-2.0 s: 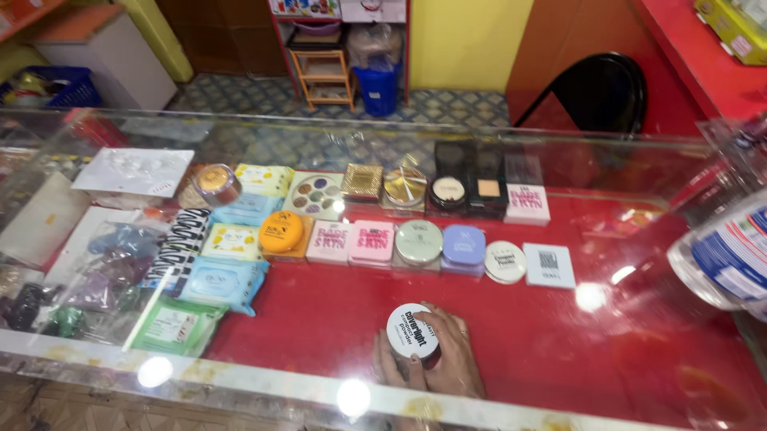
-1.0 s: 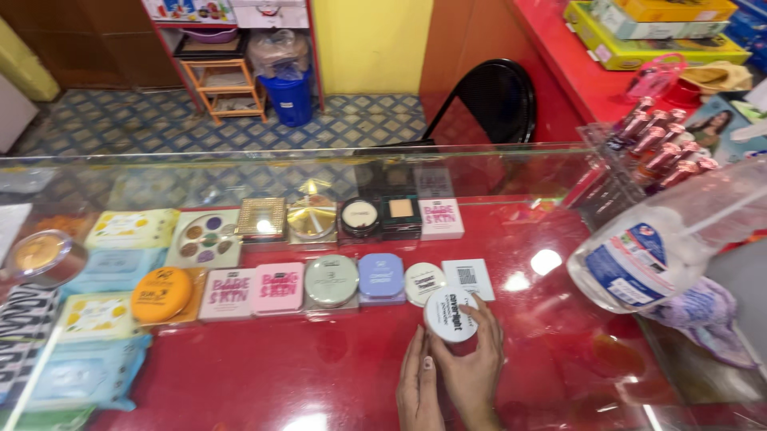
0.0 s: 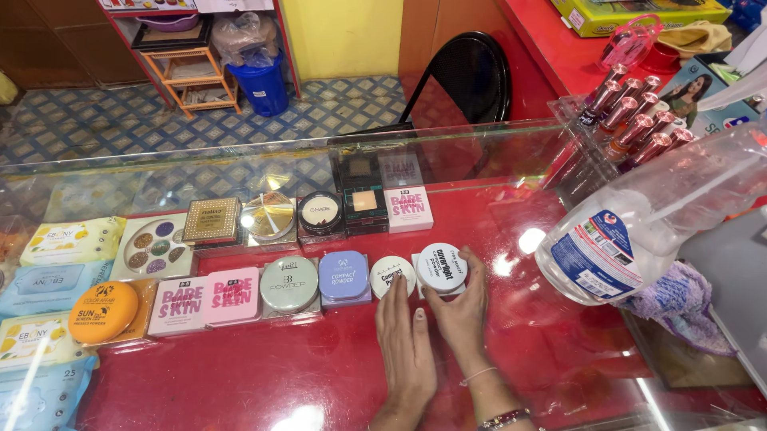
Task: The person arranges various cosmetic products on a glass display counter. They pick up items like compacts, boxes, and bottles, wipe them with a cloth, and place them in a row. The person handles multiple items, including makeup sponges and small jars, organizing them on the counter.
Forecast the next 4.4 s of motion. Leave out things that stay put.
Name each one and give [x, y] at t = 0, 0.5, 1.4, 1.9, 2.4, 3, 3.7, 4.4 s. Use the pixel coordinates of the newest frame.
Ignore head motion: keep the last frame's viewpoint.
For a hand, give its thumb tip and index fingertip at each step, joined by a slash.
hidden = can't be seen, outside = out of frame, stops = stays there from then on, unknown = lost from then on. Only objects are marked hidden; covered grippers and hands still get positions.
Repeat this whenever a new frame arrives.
left hand: [419, 310]/[401, 278] [434, 311]/[404, 276] [427, 317]/[408, 270] [424, 301]/[410, 266] [429, 304]/[410, 268] [427, 307]/[408, 270] [405, 388]/[391, 336] outside
right hand: [423, 285]/[462, 250] [425, 288]/[464, 242] [425, 285]/[471, 240] [432, 291]/[466, 238] [433, 289]/[464, 235] [427, 290]/[464, 232] [414, 387]/[409, 340] outside

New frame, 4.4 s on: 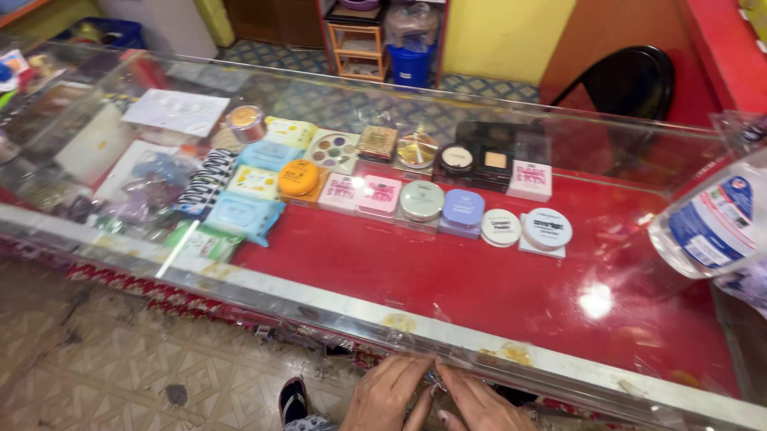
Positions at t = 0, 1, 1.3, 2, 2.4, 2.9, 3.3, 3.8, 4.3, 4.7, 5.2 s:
left hand: [424, 390]/[425, 355] [133, 209]/[134, 181] [116, 196]/[108, 166] [119, 200]/[105, 159] [131, 200]/[110, 154] [152, 213]/[131, 170] [70, 197]/[66, 171] outside outside outside outside
right hand: [449, 414]/[447, 363] [176, 242]/[169, 189] [148, 224]/[150, 178] [176, 242]/[161, 194] [201, 260]/[186, 204] [249, 245]/[238, 224] [239, 224]/[235, 191] outside outside [72, 118]/[58, 102] outside

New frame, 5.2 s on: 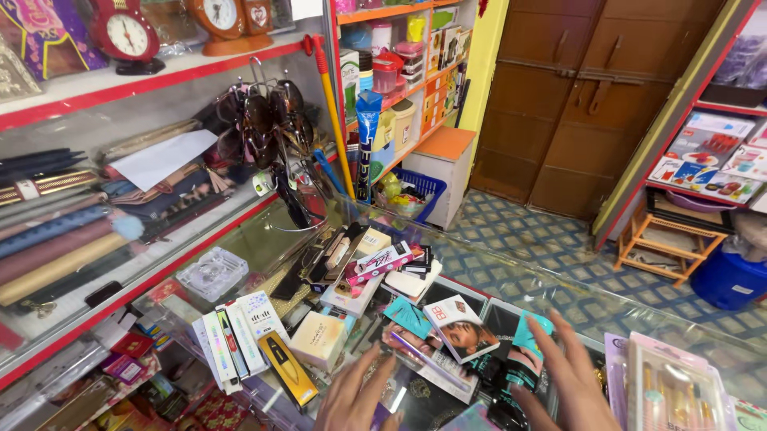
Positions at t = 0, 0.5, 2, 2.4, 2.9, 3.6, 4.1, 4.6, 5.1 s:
black compact stacked on a white case: [413, 275] [413, 275] [413, 266] [423, 251] [545, 305] outside outside outside hidden
slim red and white cosmetic box: [381, 261] [381, 261] [380, 263] [364, 260] [348, 267] stops
left hand: [397, 413]/[390, 355] [378, 291]/[381, 267] [356, 301]/[368, 290] [362, 285]/[354, 279] [503, 285]/[497, 261] outside outside outside outside
right hand: [515, 390]/[531, 319] [412, 296]/[440, 240] [409, 294]/[414, 243] [419, 279]/[429, 228] [542, 350]/[558, 272] outside outside outside outside

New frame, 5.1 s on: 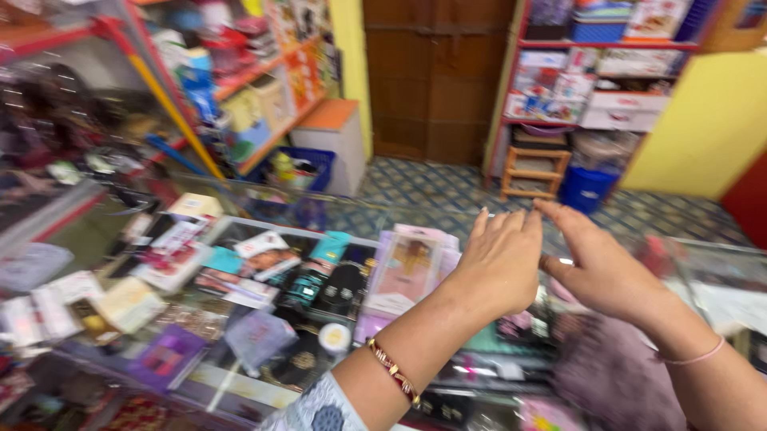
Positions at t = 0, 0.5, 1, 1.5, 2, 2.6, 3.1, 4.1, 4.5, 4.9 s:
cream box with barcode: [194, 210] [194, 210] [188, 199] [198, 195] [246, 205] [253, 205] stops
slim red and white cosmetic box: [171, 245] [171, 245] [171, 245] [180, 224] [177, 206] [168, 207] [169, 208] [172, 201] [163, 194] [164, 194]
blush palette stacked with a blue box: [174, 266] [174, 266] [174, 266] [174, 266] [174, 266] [171, 246] [173, 234] [196, 235] [192, 226] [215, 220]
left hand: [522, 265]/[530, 213] [247, 224]/[249, 187] [153, 214]/[154, 194] [183, 240]/[175, 225] [169, 221]/[165, 217] [163, 222]/[161, 223] [171, 220]/[164, 220] [174, 217]/[167, 207] [165, 210]/[163, 201] [165, 212]/[160, 202]
right hand: [543, 262]/[540, 202] [276, 224]/[276, 189] [191, 208]/[200, 192] [195, 207]/[209, 192] [240, 216]/[255, 197] [171, 272]/[187, 224] [177, 259]/[182, 217] [191, 236]/[222, 203] [187, 216]/[203, 206] [218, 209]/[229, 197]

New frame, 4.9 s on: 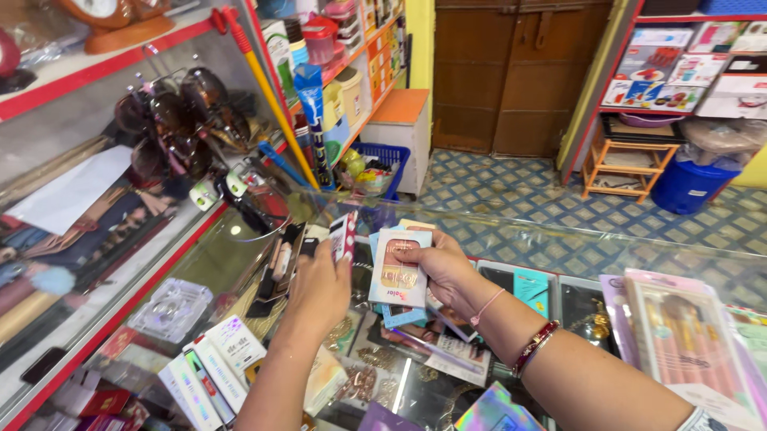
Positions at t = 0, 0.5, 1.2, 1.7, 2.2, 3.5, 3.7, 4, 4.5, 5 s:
slim red and white cosmetic box: [344, 237] [378, 275] hidden hidden hidden [342, 316] stops
blush palette stacked with a blue box: [400, 268] [472, 283] outside outside outside hidden hidden hidden hidden hidden
left hand: [344, 261]/[326, 243] [396, 287]/[372, 279] outside outside outside outside outside outside outside outside/[388, 425]
right hand: [399, 251]/[401, 232] [459, 262]/[455, 243] outside outside outside outside outside outside outside outside

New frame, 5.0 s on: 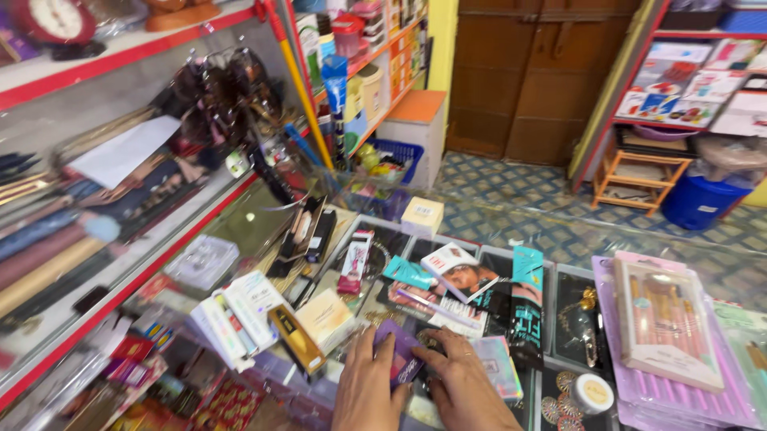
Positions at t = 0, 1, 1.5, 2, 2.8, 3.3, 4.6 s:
cream box with barcode: [422, 217] [422, 217] [408, 212] [455, 198] outside outside outside
cream and peach box with lettering: [326, 318] [336, 279] [377, 219] [406, 218] outside outside outside
left hand: [407, 386]/[390, 328] [342, 299]/[323, 250] [391, 235]/[363, 197] [418, 234]/[392, 189] outside outside outside
right hand: [435, 382]/[410, 343] [409, 246]/[416, 204] [412, 235]/[416, 215] [451, 223]/[467, 198] outside outside outside

